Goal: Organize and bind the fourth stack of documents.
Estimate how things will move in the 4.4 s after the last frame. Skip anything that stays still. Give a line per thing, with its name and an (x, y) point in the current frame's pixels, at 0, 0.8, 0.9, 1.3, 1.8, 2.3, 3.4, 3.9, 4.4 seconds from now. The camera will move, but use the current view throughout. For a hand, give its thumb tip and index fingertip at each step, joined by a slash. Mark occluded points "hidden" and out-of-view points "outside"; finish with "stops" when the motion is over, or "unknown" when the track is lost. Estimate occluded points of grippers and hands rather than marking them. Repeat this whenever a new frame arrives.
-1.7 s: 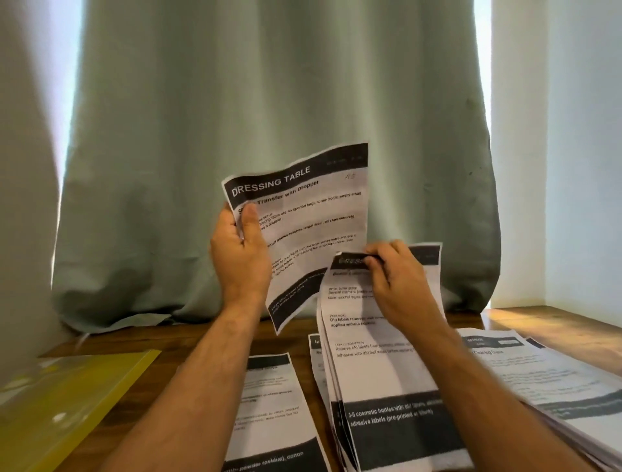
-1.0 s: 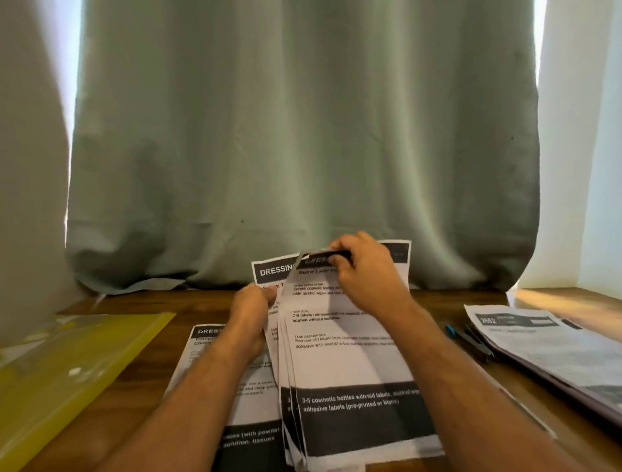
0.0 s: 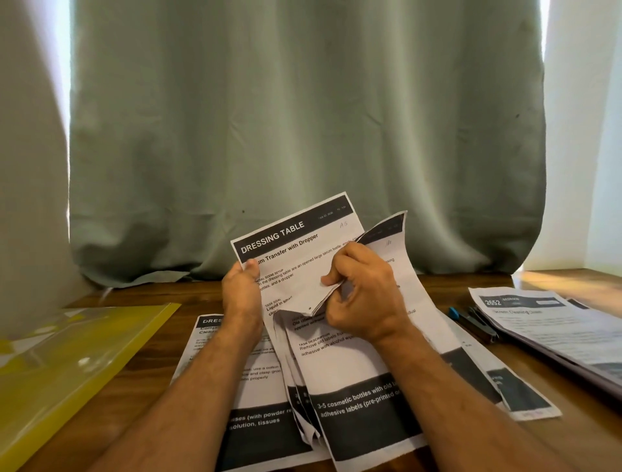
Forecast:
document stack titled Bottle Label Replacement: (360, 341) (351, 339) (352, 340) (353, 339) (339, 351) (338, 357) (344, 354) (323, 344) (323, 339)
printed sheet titled Compact Powder Case: (248, 381) (248, 381) (248, 381) (248, 381) (248, 381) (241, 383) (261, 307) (246, 347) (245, 377)
left hand: (255, 261)/(266, 257) (309, 259)/(312, 259) (314, 267)/(312, 254) (305, 263)/(312, 248) (292, 273)/(301, 262) (265, 320)/(257, 310) (220, 247)/(216, 246) (250, 241)/(263, 251) (285, 254)/(282, 243)
right hand: (331, 285)/(331, 281) (327, 257)/(324, 231) (326, 257)/(323, 230) (332, 250)/(333, 218) (327, 269)/(327, 258) (334, 283)/(325, 285) (331, 274)/(323, 267) (313, 252)/(315, 241) (320, 253)/(329, 226)

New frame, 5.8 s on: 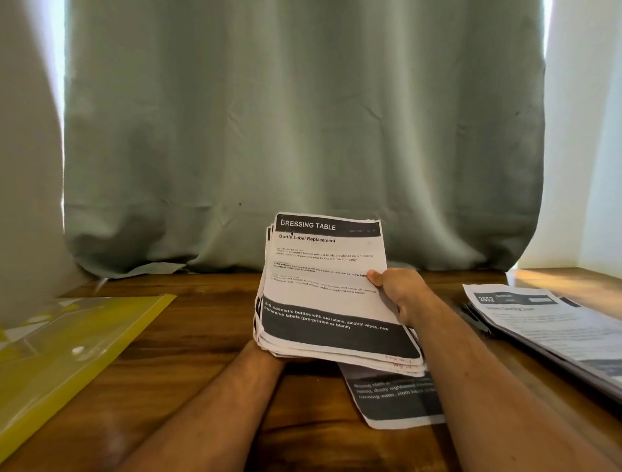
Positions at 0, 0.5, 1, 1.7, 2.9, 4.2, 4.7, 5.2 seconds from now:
document stack titled Bottle Label Replacement: (328, 287) (327, 299) (324, 299) (322, 310) (320, 239) stops
right hand: (365, 274)/(367, 278) (368, 277)/(373, 283) (364, 280)/(365, 284) (358, 282)/(362, 293) (345, 231)/(355, 220) (348, 235)/(350, 231) stops

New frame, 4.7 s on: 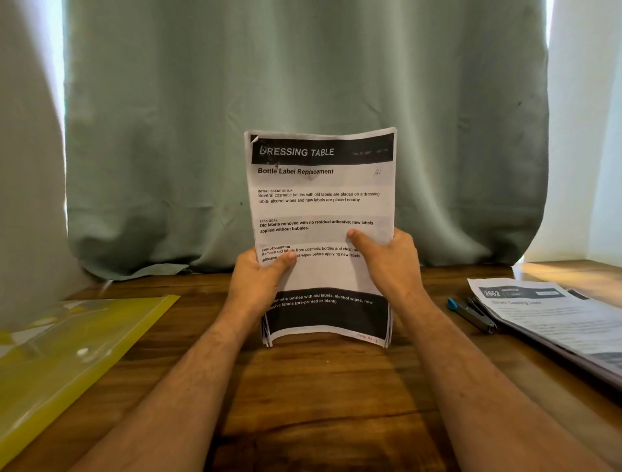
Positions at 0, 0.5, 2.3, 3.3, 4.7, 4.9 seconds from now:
document stack titled Bottle Label Replacement: (324, 236) (325, 236) (329, 343) (328, 349) (371, 359) (371, 359)
blue and silver stapler: (472, 314) (472, 314) (472, 314) (472, 314) (454, 306) (450, 311)
left hand: (293, 253)/(292, 243) (291, 251)/(292, 241) (264, 288)/(272, 289) (259, 275)/(265, 261) (318, 273)/(321, 273) (318, 273)/(321, 274)
right hand: (353, 229)/(356, 226) (353, 232)/(354, 229) (365, 277)/(365, 282) (367, 265)/(362, 278) (453, 307)/(464, 297) (448, 308)/(461, 297)

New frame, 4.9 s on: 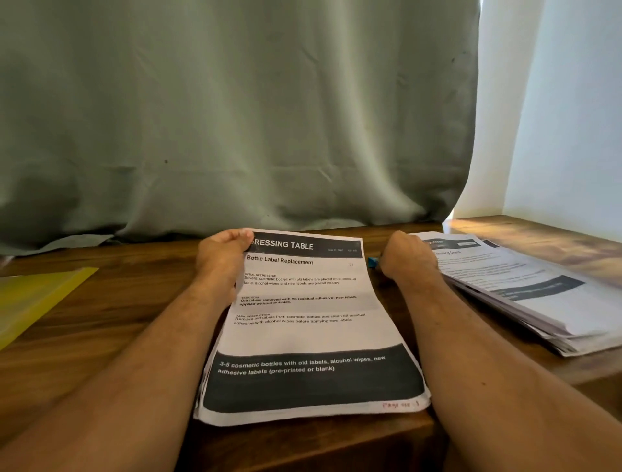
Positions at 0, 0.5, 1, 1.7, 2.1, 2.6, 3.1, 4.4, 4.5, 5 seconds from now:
blue and silver stapler: (381, 264) (362, 220) (294, 218) (282, 230) (286, 230) (287, 225) (288, 224) (351, 223) (361, 240) (356, 254)
left hand: (252, 234)/(256, 234) (251, 232)/(253, 232) (264, 233)/(268, 229) (270, 232)/(265, 227) (274, 231)/(268, 226) (273, 228)/(268, 223) (272, 225)/(270, 222) (263, 232)/(268, 232) (264, 232)/(267, 236) (250, 234)/(256, 240)
right hand: (381, 261)/(393, 251) (359, 224)/(357, 205) (298, 223)/(282, 208) (289, 229)/(268, 213) (274, 239)/(270, 210) (276, 232)/(274, 209) (277, 230)/(275, 208) (352, 231)/(351, 221) (361, 246)/(364, 239) (359, 256)/(364, 253)

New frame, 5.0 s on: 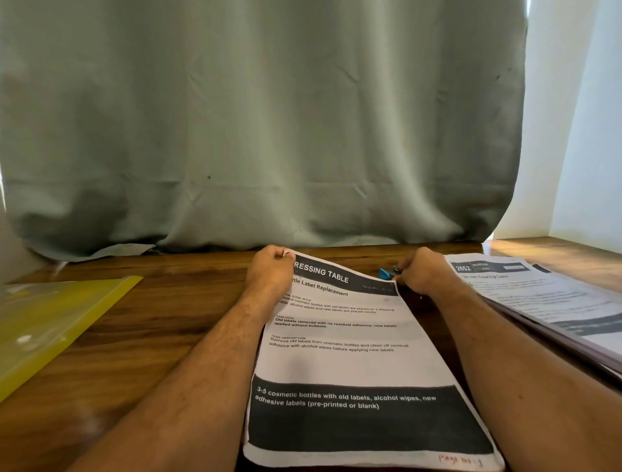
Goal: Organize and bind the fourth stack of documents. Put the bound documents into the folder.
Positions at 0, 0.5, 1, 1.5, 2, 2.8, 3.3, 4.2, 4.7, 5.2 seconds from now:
document stack titled Bottle Label Replacement: (348, 346) (342, 321) (400, 273) (563, 275) (568, 299) (498, 269) (299, 285) (287, 305) stops
thick pile of bound documents marked 2652: (544, 303) (544, 303) (544, 303) (544, 303) (544, 303) (549, 362) (321, 375) (302, 386) stops
blue and silver stapler: (394, 274) (397, 277) (401, 279) (406, 281) stops
yellow plastic folder: (47, 325) (47, 325) (47, 325) (47, 325) (47, 325) (47, 325) (47, 325) outside outside (45, 369)
left hand: (288, 250)/(293, 256) (264, 247)/(267, 247) (342, 262)/(347, 256) (490, 263)/(486, 262) (505, 284)/(486, 278) (415, 270)/(415, 257) (244, 292)/(253, 283) (96, 327)/(53, 316) (69, 332)/(50, 340) (133, 309)/(128, 320)
right hand: (396, 276)/(401, 273) (388, 284)/(374, 289) (436, 238)/(426, 241) (602, 266)/(569, 245) (577, 296)/(602, 293) (518, 262)/(520, 265) (348, 284)/(353, 280) (139, 277)/(154, 274) (55, 346)/(73, 341) (149, 311)/(147, 310)

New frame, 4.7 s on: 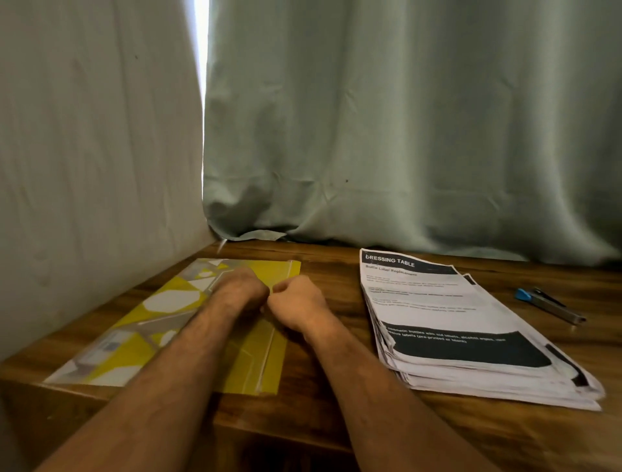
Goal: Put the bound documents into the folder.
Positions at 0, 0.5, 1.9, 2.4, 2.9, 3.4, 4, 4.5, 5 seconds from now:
document stack titled Bottle Label Replacement: (432, 307) (432, 307) (432, 307) (428, 306) (431, 308) (435, 309) (432, 309) (445, 288) (444, 300)
yellow plastic folder: (194, 323) (267, 321) (258, 328) (236, 326) stops
left hand: (260, 296)/(251, 300) (306, 288)/(307, 296) (337, 325)/(319, 298) (341, 255)/(340, 260) (370, 277)/(370, 281) (371, 279)/(379, 286) (363, 275)/(370, 282) (356, 268)/(361, 264) (378, 247)/(370, 239)
right hand: (264, 305)/(269, 304) (327, 292)/(320, 290) (374, 253)/(372, 259) (480, 283)/(470, 282) (480, 288)/(485, 293) (482, 290)/(464, 273) (474, 287)/(457, 267) (496, 286)/(487, 278) (495, 295)/(482, 283)

